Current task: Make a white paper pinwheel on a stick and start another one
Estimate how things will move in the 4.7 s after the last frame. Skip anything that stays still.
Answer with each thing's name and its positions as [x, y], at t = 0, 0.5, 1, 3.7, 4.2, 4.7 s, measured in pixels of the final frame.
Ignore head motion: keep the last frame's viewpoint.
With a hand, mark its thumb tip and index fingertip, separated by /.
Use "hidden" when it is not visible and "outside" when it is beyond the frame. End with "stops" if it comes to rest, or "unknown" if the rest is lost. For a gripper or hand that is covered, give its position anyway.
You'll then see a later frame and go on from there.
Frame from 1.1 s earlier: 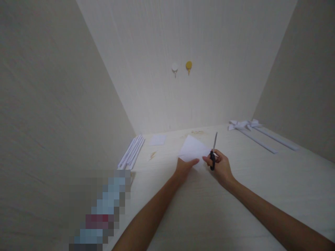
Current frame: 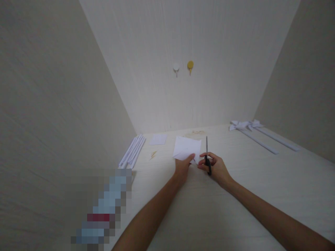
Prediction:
white creased paper square: [187, 149] [189, 149] [190, 149] [197, 149] [196, 145] [190, 152]
black-handled scissors: [207, 157] [207, 156] [208, 156] [212, 151] [215, 152] [209, 155]
right hand: [197, 166]/[201, 157] [197, 165]/[202, 157] [198, 164]/[202, 157] [202, 156]/[208, 152] [203, 157]/[208, 152] [198, 165]/[203, 156]

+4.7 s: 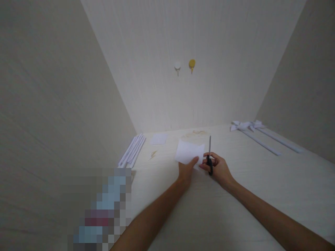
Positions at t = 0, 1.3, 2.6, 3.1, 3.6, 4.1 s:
white creased paper square: [190, 153] [188, 153] [174, 149] stops
black-handled scissors: [209, 156] [210, 155] [200, 164] stops
left hand: [198, 157]/[192, 151] [198, 157]/[195, 158] [183, 149]/[182, 149] stops
right hand: [199, 166]/[203, 157] [200, 164]/[204, 156] [199, 171]/[199, 173] stops

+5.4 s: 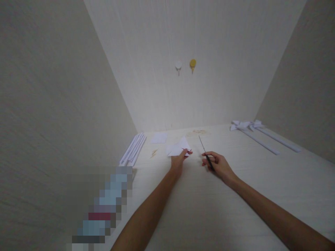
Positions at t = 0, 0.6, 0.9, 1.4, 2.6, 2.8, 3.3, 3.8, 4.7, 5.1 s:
white creased paper square: [179, 149] [188, 149] [190, 149] [190, 150] [192, 149] [192, 149] [190, 150] [190, 150] [192, 147] [195, 146]
black-handled scissors: [206, 155] [208, 153] [207, 154] [208, 152] [207, 154] [207, 154] [208, 153] [210, 152] [221, 148] [213, 150]
left hand: [188, 149]/[187, 150] [198, 159]/[194, 156] [200, 161]/[195, 153] [201, 161]/[198, 161] [202, 162]/[204, 155] [203, 162]/[204, 154] [199, 158]/[197, 156] [199, 157]/[196, 156] [194, 154]/[192, 150] [201, 157]/[199, 152]
right hand: [202, 159]/[202, 156] [202, 161]/[204, 154] [201, 163]/[204, 154] [202, 162]/[204, 154] [200, 164]/[204, 156] [199, 163]/[204, 156] [200, 163]/[204, 154] [202, 159]/[205, 153] [212, 149]/[212, 148] [203, 156]/[208, 151]

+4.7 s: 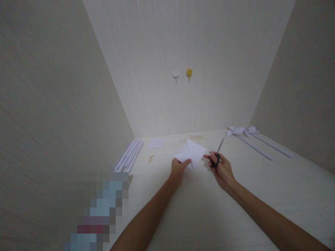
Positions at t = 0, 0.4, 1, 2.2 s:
black-handled scissors: [218, 153] [210, 156] [205, 160] [207, 159]
left hand: [191, 160]/[190, 156] [198, 163]/[196, 158] [193, 159]/[190, 155] [195, 161]/[189, 156]
right hand: [209, 154]/[210, 154] [200, 162]/[205, 157] [196, 171]/[201, 161] [197, 167]/[201, 160]

